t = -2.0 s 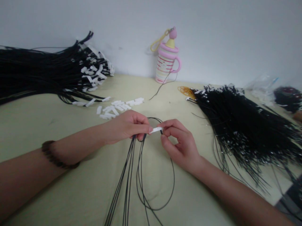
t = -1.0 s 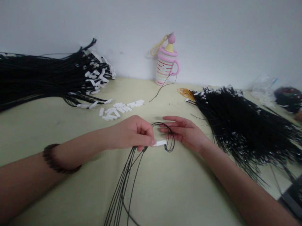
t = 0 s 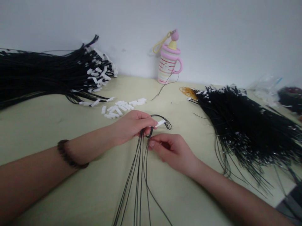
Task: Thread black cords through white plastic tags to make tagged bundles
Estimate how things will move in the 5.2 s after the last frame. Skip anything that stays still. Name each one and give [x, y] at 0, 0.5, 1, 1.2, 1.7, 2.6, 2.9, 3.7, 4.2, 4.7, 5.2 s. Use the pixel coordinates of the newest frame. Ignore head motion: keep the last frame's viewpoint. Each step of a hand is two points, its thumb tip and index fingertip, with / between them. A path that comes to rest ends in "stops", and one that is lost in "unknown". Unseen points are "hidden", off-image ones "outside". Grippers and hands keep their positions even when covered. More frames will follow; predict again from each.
black cord bundle with white plastic tags: [147, 136] [146, 131] [146, 129] [145, 129] [146, 129] [148, 132] [148, 132] [147, 136] [147, 136] [135, 147] [144, 136]
left hand: [157, 124]/[154, 131] [155, 119]/[150, 128] [155, 119]/[152, 124] [155, 118]/[152, 123] [154, 119]/[151, 125] [156, 121]/[151, 128] [156, 121]/[152, 129] [157, 126]/[153, 133] [157, 125]/[153, 131] [149, 132]/[140, 137] [156, 125]/[153, 132]
right hand: [153, 143]/[152, 152] [157, 141]/[155, 137] [279, 87]/[250, 89] [278, 85]/[254, 86] [168, 127]/[165, 129] [167, 127]/[166, 130] [167, 126]/[166, 129] [165, 129]/[163, 132] [166, 128]/[163, 128] [169, 133]/[166, 131] [166, 138]/[163, 136]

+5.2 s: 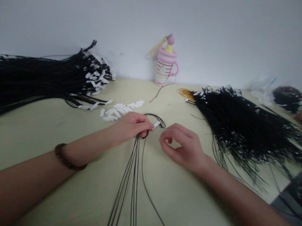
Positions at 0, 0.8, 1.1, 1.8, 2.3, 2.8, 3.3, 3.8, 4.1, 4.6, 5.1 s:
black cord bundle with white plastic tags: [143, 137] [142, 133] [141, 133] [141, 134] [141, 134] [142, 135] [142, 134] [142, 140] [142, 139] [141, 131] [139, 142]
left hand: [154, 126]/[151, 133] [151, 122]/[150, 128] [151, 120]/[148, 126] [151, 122]/[149, 127] [150, 123]/[149, 128] [151, 123]/[150, 128] [151, 123]/[149, 128] [154, 132]/[149, 137] [154, 131]/[148, 137] [150, 120]/[146, 126] [150, 137]/[143, 142]
right hand: [164, 139]/[161, 137] [224, 96]/[225, 96] [169, 129]/[171, 136] [165, 132]/[165, 138] [166, 132]/[166, 138] [166, 135]/[166, 140] [166, 133]/[166, 138] [164, 139]/[163, 142] [163, 138]/[161, 141] [164, 133]/[161, 131] [172, 122]/[166, 116]

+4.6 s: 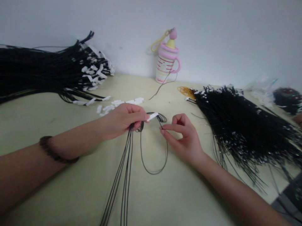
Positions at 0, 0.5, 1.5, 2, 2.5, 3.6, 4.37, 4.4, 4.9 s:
black cord bundle with white plastic tags: [139, 129] [137, 141] [142, 131] stops
left hand: [149, 118]/[145, 125] [148, 136]/[142, 141] [152, 117]/[150, 124] [151, 116]/[149, 122] [150, 116]/[148, 122] [149, 117]/[149, 123] stops
right hand: [163, 132]/[160, 130] [172, 120]/[166, 114] [145, 138]/[142, 142] [193, 116]/[183, 115] [230, 91]/[220, 88] [163, 133]/[160, 137] [161, 130]/[160, 132] [161, 130]/[160, 132] [158, 129]/[158, 132]

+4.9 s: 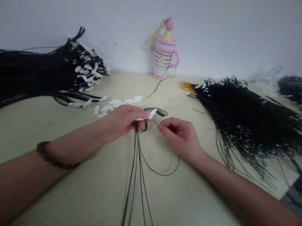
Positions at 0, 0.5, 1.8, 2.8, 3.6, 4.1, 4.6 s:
black cord bundle with white plastic tags: [142, 130] [142, 130] [144, 133] [128, 138] [143, 136] stops
left hand: [150, 116]/[148, 123] [151, 115]/[150, 123] [153, 119]/[148, 129] [142, 119]/[132, 124] [155, 123]/[152, 131] [154, 123]/[151, 130] [154, 123]/[150, 131]
right hand: [160, 128]/[159, 130] [160, 127]/[160, 130] [160, 128]/[161, 132] [159, 141]/[159, 145] [142, 148]/[148, 157] [148, 146]/[150, 153] [146, 143]/[149, 152]

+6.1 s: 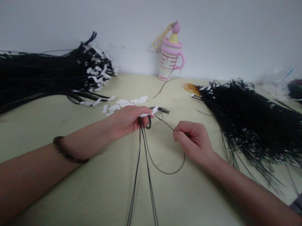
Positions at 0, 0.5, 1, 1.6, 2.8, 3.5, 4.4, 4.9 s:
black cord bundle with white plastic tags: [146, 127] [146, 127] [146, 127] [147, 128] [153, 136] [153, 136] [147, 155] [149, 136]
left hand: [154, 112]/[153, 115] [154, 114]/[153, 117] [154, 114]/[153, 117] [156, 114]/[155, 119] [162, 123]/[158, 133] [163, 125]/[160, 134] [162, 146]/[155, 153] [161, 121]/[157, 130]
right hand: [176, 132]/[178, 143] [175, 131]/[176, 141] [174, 132]/[178, 142] [175, 132]/[180, 142] [169, 131]/[169, 139] [169, 130]/[167, 138] [177, 119]/[172, 110] [147, 149]/[151, 156]

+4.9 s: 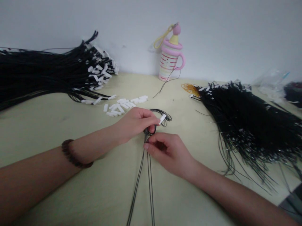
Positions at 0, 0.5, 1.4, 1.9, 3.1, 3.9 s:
black cord bundle with white plastic tags: [149, 134] [149, 132] [148, 127] stops
left hand: [161, 121]/[158, 129] [159, 118]/[156, 125] [157, 112]/[154, 114] [156, 112]/[154, 114] [158, 114]/[154, 121] [159, 116]/[155, 123]
right hand: [147, 147]/[151, 154] [153, 140]/[149, 144] [241, 99]/[219, 110] [184, 114]/[182, 108] [166, 125]/[164, 124] [165, 123]/[165, 125]

